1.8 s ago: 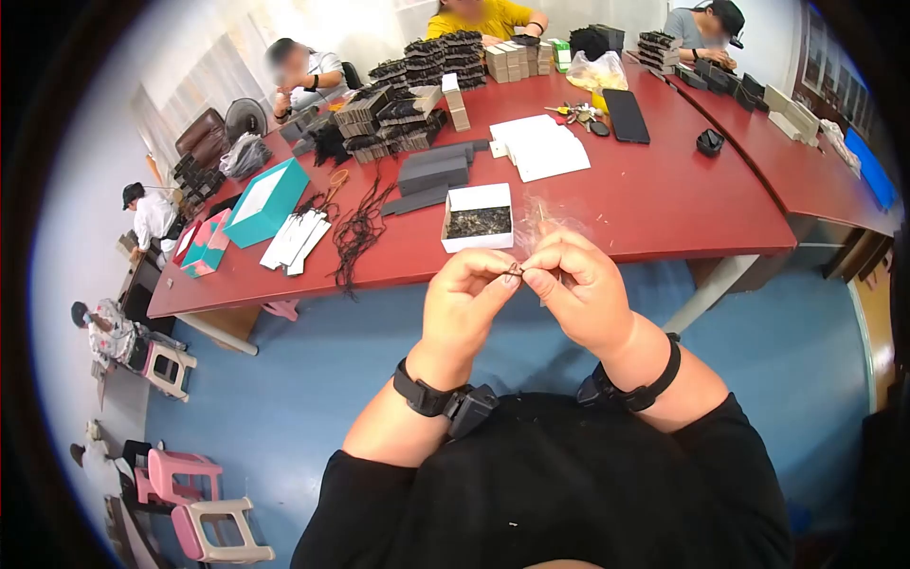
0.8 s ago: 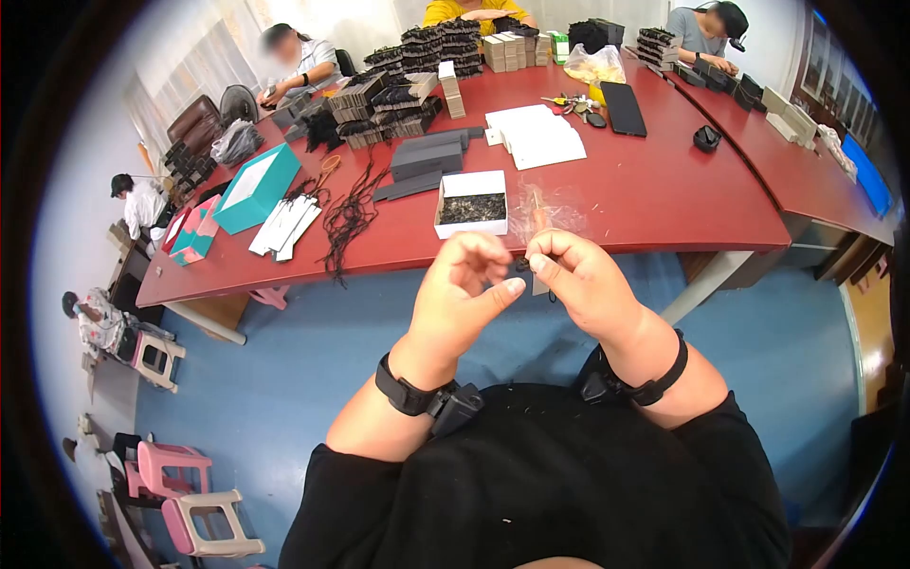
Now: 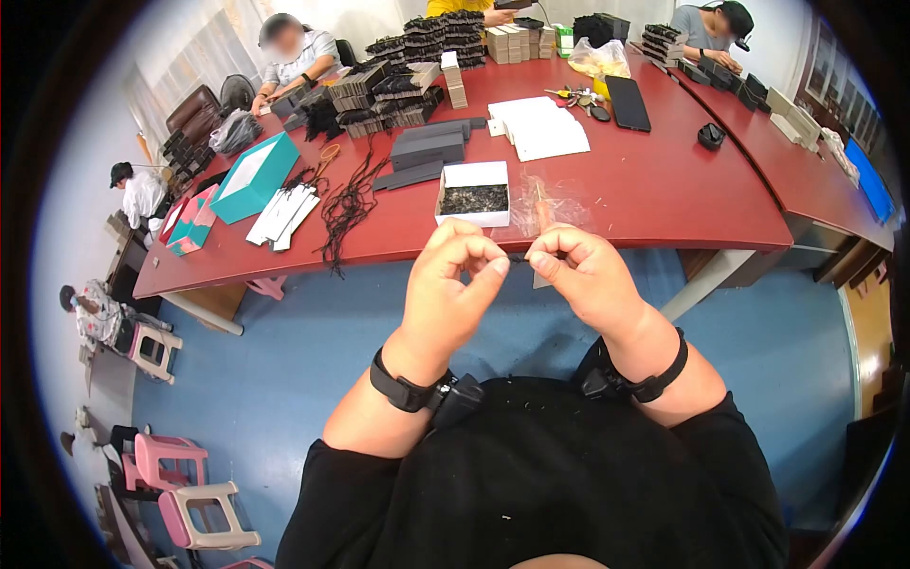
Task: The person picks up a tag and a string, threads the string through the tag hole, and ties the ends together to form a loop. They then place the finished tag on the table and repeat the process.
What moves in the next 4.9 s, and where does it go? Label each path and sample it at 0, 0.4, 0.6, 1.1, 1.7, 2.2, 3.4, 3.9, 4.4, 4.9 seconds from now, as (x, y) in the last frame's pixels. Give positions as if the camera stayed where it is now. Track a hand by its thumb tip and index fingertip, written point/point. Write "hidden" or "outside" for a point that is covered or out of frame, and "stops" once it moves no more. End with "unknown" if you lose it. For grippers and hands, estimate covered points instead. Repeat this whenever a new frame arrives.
white paper tag with black backing: (540, 277) (540, 277) (540, 277) (540, 277) (540, 277) (540, 277) (587, 332) (623, 344) (658, 335) (654, 384)
black string: (518, 259) (519, 263) (522, 263) (529, 268) (529, 266) (527, 268) (530, 291) (534, 295) (538, 302) (542, 308)
left hand: (508, 268)/(506, 260) (500, 256)/(501, 260) (469, 242)/(474, 247) (490, 252)/(488, 259) (487, 254)/(486, 259) (485, 258)/(485, 261) (516, 314)/(517, 309) (521, 309)/(518, 304) (534, 296)/(536, 266) (545, 306)/(528, 248)
right hand: (532, 258)/(529, 262) (533, 260)/(531, 266) (562, 258)/(555, 259) (561, 264)/(555, 250) (561, 261)/(555, 248) (561, 261)/(554, 251) (545, 275)/(539, 277) (552, 288)/(546, 295) (551, 315)/(528, 284) (544, 320)/(534, 319)

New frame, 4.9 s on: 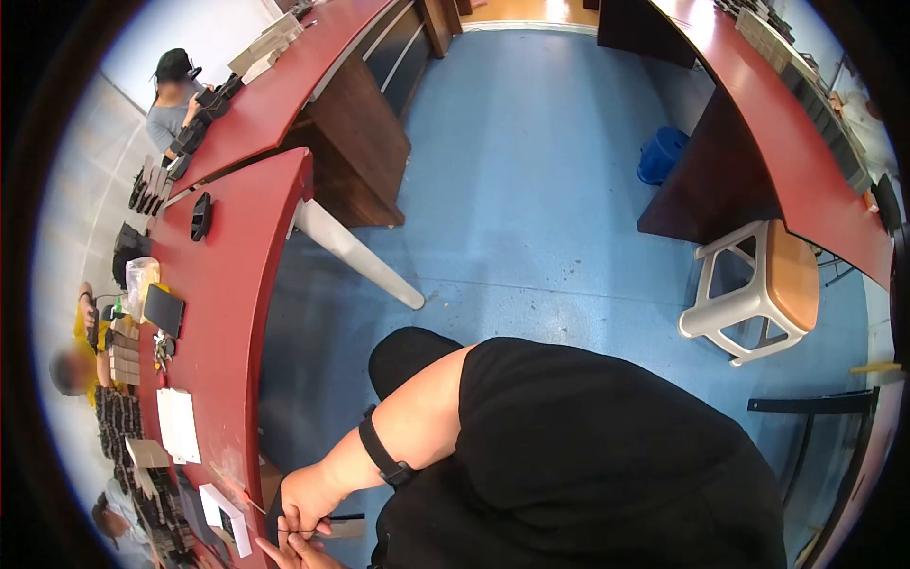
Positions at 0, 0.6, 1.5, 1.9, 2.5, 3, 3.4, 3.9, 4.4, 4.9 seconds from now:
white paper tag with black backing: (338, 528) (348, 552) outside outside outside outside outside hidden hidden hidden
black string: (299, 532) (317, 551) outside outside outside (263, 566) hidden hidden hidden hidden
black paper tag: hidden hidden hidden hidden hidden hidden hidden (222, 556) outside (200, 567)
white paper tag: hidden hidden hidden hidden hidden hidden hidden hidden (172, 445) (217, 437)
left hand: (294, 536)/(250, 532) (315, 532)/(279, 528) outside outside outside outside outside outside/(214, 560) outside outside/(221, 568)
right hand: (307, 536)/(310, 535) (292, 519)/(306, 527) outside/(330, 567) outside (291, 555)/(309, 558) (246, 526)/(254, 535) (197, 466)/(207, 468) (202, 459)/(210, 458) (188, 454)/(166, 428) (221, 430)/(206, 418)

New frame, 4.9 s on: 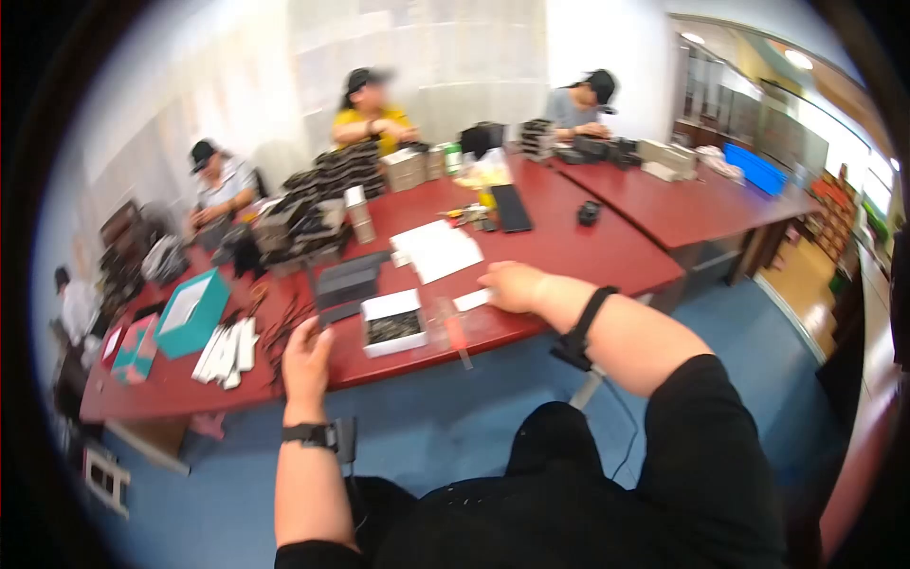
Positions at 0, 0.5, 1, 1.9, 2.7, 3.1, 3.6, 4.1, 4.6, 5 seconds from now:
black paper tag: (313, 292) (497, 373) (500, 372) (474, 395) hidden hidden hidden hidden hidden hidden
white paper tag: (476, 299) (518, 273) (519, 275) (486, 381) (465, 367) stops
black string: hidden hidden hidden hidden hidden (297, 316) (274, 304) (463, 433) (453, 428) (476, 451)
left hand: (327, 333)/(321, 318) (455, 379)/(459, 373) (469, 367)/(476, 355) (469, 376)/(467, 335) (302, 368)/(294, 368) (319, 340)/(311, 338) (275, 250)/(275, 237) (440, 449)/(436, 447) (463, 459)/(459, 457) (455, 438)/(451, 435)
right hand: (488, 301)/(483, 283) (514, 276)/(514, 268) (519, 277)/(519, 271) (488, 381)/(490, 376) (506, 295)/(506, 309) (496, 301)/(498, 308) (520, 286)/(511, 285) (483, 424)/(491, 426) (472, 438)/(449, 411) (463, 433)/(462, 431)

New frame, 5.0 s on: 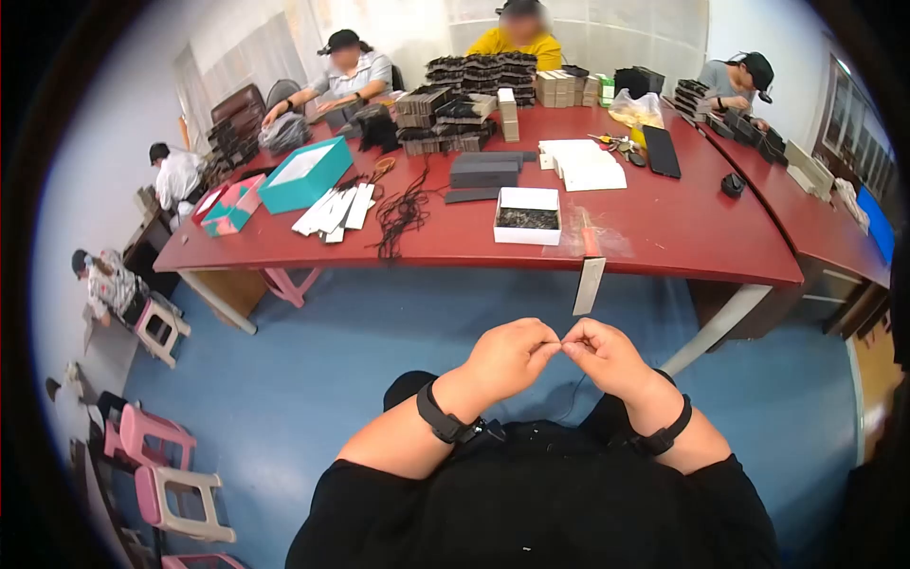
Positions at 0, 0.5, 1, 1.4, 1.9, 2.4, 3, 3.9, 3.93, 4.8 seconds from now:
black string: (573, 373) (637, 350) (641, 350) (646, 260) (587, 347) (582, 308) (645, 306) (580, 345) (582, 354) (569, 337)
small safety pin: hidden hidden hidden (553, 220) (572, 290) (575, 295) (661, 254) (563, 326) (563, 327) hidden
left hand: (558, 350)/(555, 345) (472, 202)/(467, 198) (515, 227)/(514, 218) (556, 234)/(553, 227) (567, 301)/(544, 287) (568, 307)/(547, 295) (572, 348)/(575, 348) (566, 336)/(563, 303) (566, 337)/(564, 306) (557, 351)/(566, 332)
right hand: (567, 349)/(566, 346) (642, 306)/(639, 308) (646, 308)/(642, 309) (647, 266)/(644, 267) (580, 314)/(592, 318) (581, 316)/(591, 316) (670, 265)/(660, 263) (579, 327)/(571, 328) (578, 328)/(571, 329) (572, 347)/(573, 345)

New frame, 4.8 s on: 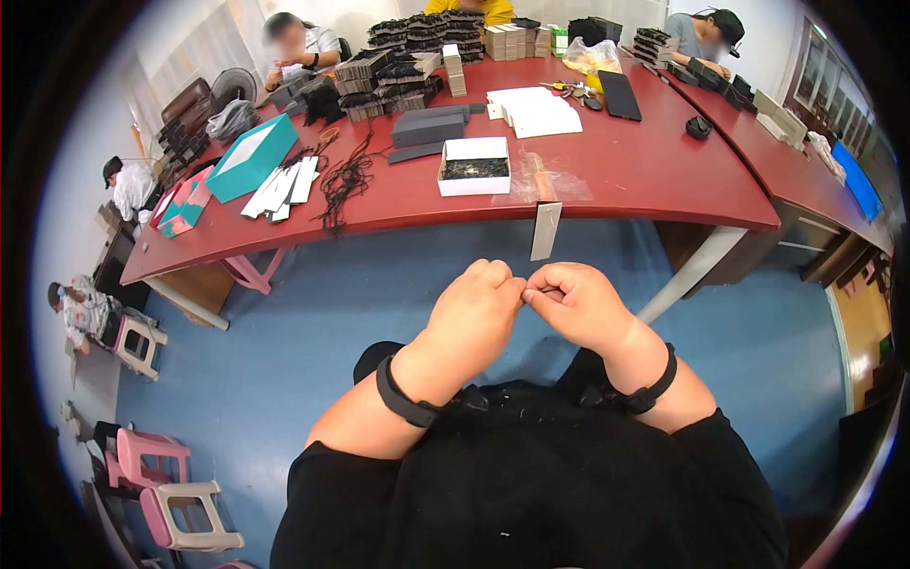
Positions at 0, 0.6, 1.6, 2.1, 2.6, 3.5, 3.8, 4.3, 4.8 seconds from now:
white paper tag: (545, 230) (545, 230) (545, 230) (545, 230) (545, 230) (545, 230) (545, 230) (536, 239) (530, 305)
black string: (526, 289) (519, 265) (535, 298) (549, 293) (544, 296) (535, 227) (522, 249) (536, 241) (530, 264)
left hand: (515, 305)/(523, 284) (502, 261)/(509, 263) (529, 301)/(534, 292) (533, 304)/(522, 291) (531, 300)/(525, 287) (481, 224)/(478, 228) (486, 282)/(483, 282) (506, 288)/(495, 262) (520, 291)/(521, 290)
right hand: (530, 299)/(531, 298) (521, 278)/(516, 262) (544, 314)/(541, 303) (545, 276)/(542, 283) (540, 291)/(536, 296) (582, 214)/(587, 198) (558, 252)/(563, 241) (547, 257)/(547, 249) (540, 246)/(526, 240)

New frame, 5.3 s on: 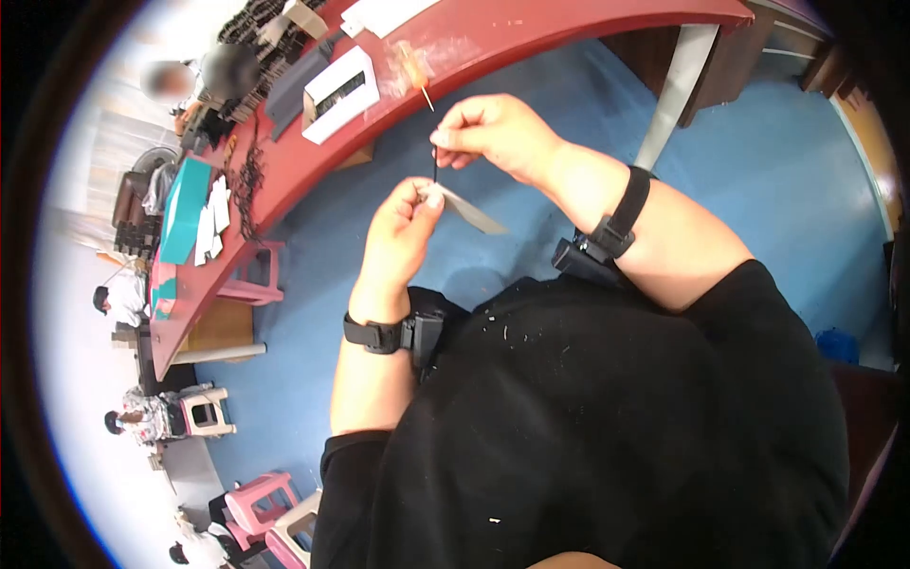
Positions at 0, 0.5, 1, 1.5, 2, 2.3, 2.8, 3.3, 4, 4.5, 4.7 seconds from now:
white paper tag: (471, 211) (465, 208) (430, 176) (399, 268) (402, 237) (386, 225) (198, 185) hidden hidden hidden hidden
black string: (435, 162) (436, 156) (429, 140) (423, 157) (418, 175) (425, 165) hidden hidden hidden hidden hidden
black paper tag: hidden hidden hidden hidden hidden hidden hidden (292, 117) (240, 115) (235, 117) (369, 98)
left hand: (440, 198)/(444, 194) (439, 193)/(446, 191) (429, 169)/(429, 163) (410, 191)/(403, 156) (459, 236)/(440, 202) (434, 222)/(406, 203) (233, 183)/(216, 176) (286, 136)/(281, 121) (255, 144)/(242, 147) (242, 154)/(241, 153) (330, 145)/(327, 136)
right hand: (437, 137)/(436, 144) (443, 130)/(438, 139) (448, 92)/(427, 107) (416, 202)/(406, 194) (403, 172)/(396, 183) (446, 88)/(436, 90) (446, 20)/(433, 12) (445, 40)/(439, 34) (424, 22)/outside outside outside

